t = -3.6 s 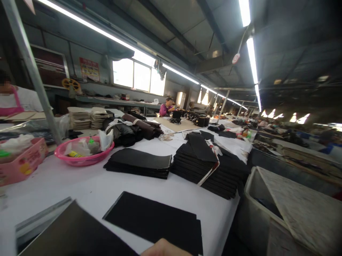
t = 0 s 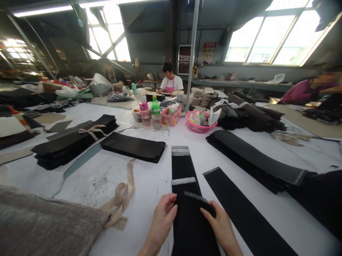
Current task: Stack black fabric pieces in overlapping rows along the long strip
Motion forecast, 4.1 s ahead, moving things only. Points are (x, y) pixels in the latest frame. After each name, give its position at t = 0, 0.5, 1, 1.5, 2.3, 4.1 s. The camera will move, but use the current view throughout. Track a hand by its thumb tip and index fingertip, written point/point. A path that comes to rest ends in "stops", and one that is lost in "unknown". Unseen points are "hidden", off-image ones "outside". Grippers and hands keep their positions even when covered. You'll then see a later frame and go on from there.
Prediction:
black fabric piece with grey edge: (194, 225) (196, 228) (194, 221) (192, 217) (192, 215) (189, 195)
left hand: (177, 204)/(178, 196) (180, 224)/(188, 211) (181, 217)/(177, 193) (176, 200)/(179, 191) (174, 198)/(178, 193) (175, 190)/(178, 185)
right hand: (202, 207)/(205, 209) (206, 211)/(206, 212) (202, 192)/(197, 189) (194, 185)/(195, 190) (192, 183)/(197, 191) (195, 184)/(197, 187)

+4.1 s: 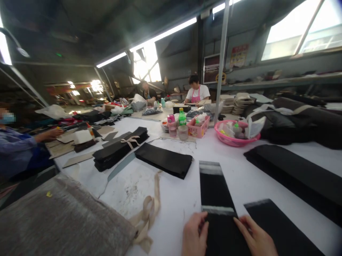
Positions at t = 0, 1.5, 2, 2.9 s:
black fabric piece with grey edge: (226, 236) outside stops
left hand: (205, 223)/(209, 216) (207, 223)/(208, 217) (207, 221)/(208, 218) (205, 219)/(201, 207)
right hand: (234, 222)/(236, 227) (234, 216)/(240, 230) stops

